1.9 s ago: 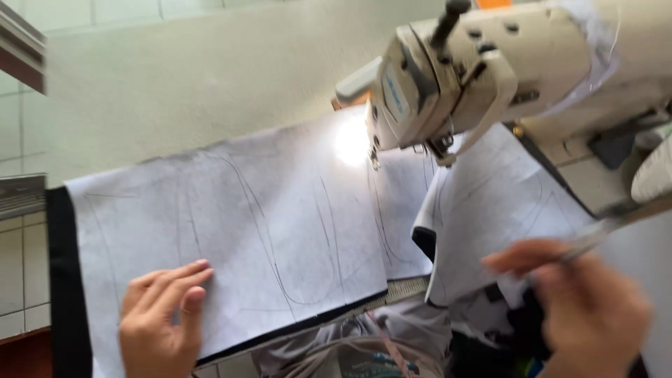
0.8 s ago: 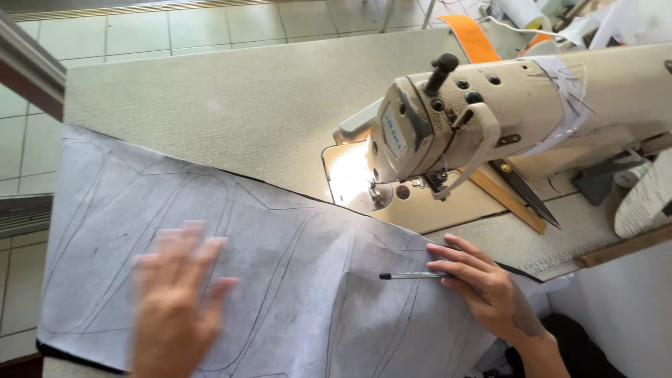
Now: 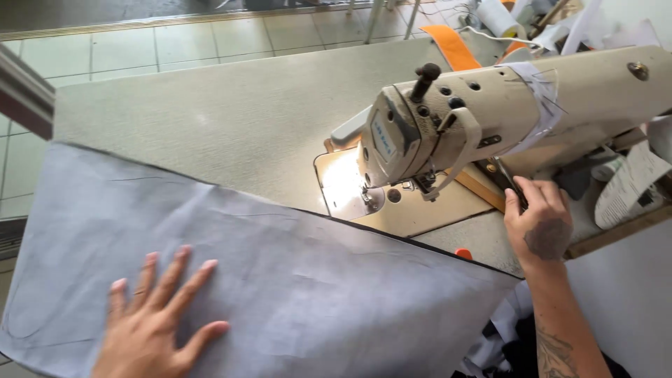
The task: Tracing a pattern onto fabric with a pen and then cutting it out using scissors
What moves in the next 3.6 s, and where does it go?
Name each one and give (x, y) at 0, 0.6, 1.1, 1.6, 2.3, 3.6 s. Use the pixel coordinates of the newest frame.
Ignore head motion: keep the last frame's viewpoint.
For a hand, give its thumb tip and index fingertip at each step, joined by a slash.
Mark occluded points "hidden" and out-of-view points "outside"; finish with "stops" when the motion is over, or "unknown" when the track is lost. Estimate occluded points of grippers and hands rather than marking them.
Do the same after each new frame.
white pattern-marked fabric with black backing: (242, 289) (264, 297) (254, 300) (246, 308) (221, 301) (211, 296)
black tailor's scissors: (504, 184) (498, 180) (501, 180) (484, 200) (459, 185) (458, 219)
left hand: (223, 330)/(210, 263) (250, 355)/(224, 289) (222, 348)/(186, 291) (201, 365)/(181, 307) (231, 349)/(193, 296) (205, 348)/(169, 299)
right hand: (512, 192)/(518, 179) (512, 197)/(510, 175) (507, 192)/(515, 179) (495, 216)/(502, 204) (459, 198)/(471, 188) (477, 192)/(439, 189)

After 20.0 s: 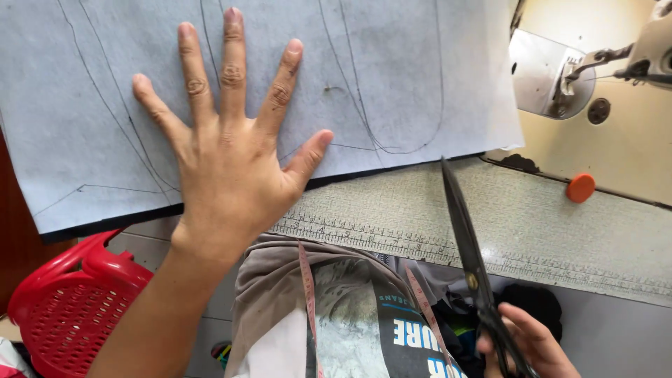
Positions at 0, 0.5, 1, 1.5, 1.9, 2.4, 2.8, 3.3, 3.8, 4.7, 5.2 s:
white pattern-marked fabric with black backing: (262, 84) (308, 116) (309, 124) (308, 123) (309, 121) (309, 122) (315, 120) (309, 125) (310, 119) (318, 94) (298, 78)
black tailor's scissors: (474, 283) (467, 320) (456, 307) (455, 307) (453, 310) (454, 311) (447, 312) (444, 308) (440, 304) (413, 298) hidden
left hand: (336, 133)/(299, 41) (352, 162)/(354, 90) (368, 166)/(353, 96) (367, 163)/(349, 96) (367, 159)/(350, 96) (366, 161)/(350, 96) (373, 165)/(353, 96) (372, 168)/(353, 97) (372, 171)/(355, 100) (354, 171)/(330, 101) (344, 163)/(330, 90)
right hand: (492, 351)/(499, 310) outside (483, 371)/(469, 375) outside outside outside outside unknown

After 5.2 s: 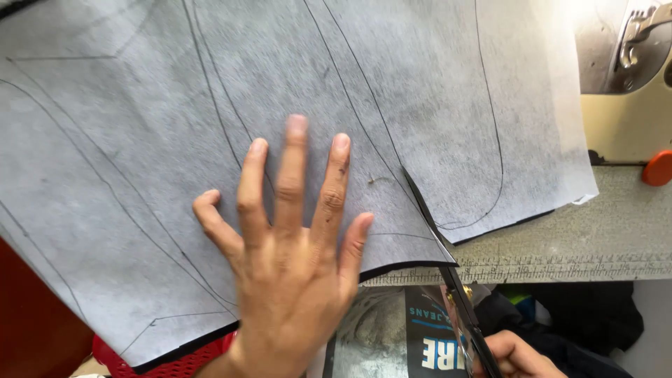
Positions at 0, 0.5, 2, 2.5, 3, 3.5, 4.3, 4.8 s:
white pattern-marked fabric with black backing: (299, 136) (298, 145) (323, 164) (334, 167) (331, 164) (336, 169) (352, 174) (374, 182)
black tailor's scissors: hidden hidden (416, 265) (413, 245) (411, 233) (410, 221) (398, 210) (391, 189)
left hand: (368, 209)/(337, 138) (360, 193)/(323, 101) (370, 236)/(336, 151) (370, 243)/(340, 159) (366, 230)/(338, 153) (369, 224)/(344, 151) (376, 227)/(349, 154) (377, 236)/(352, 160)

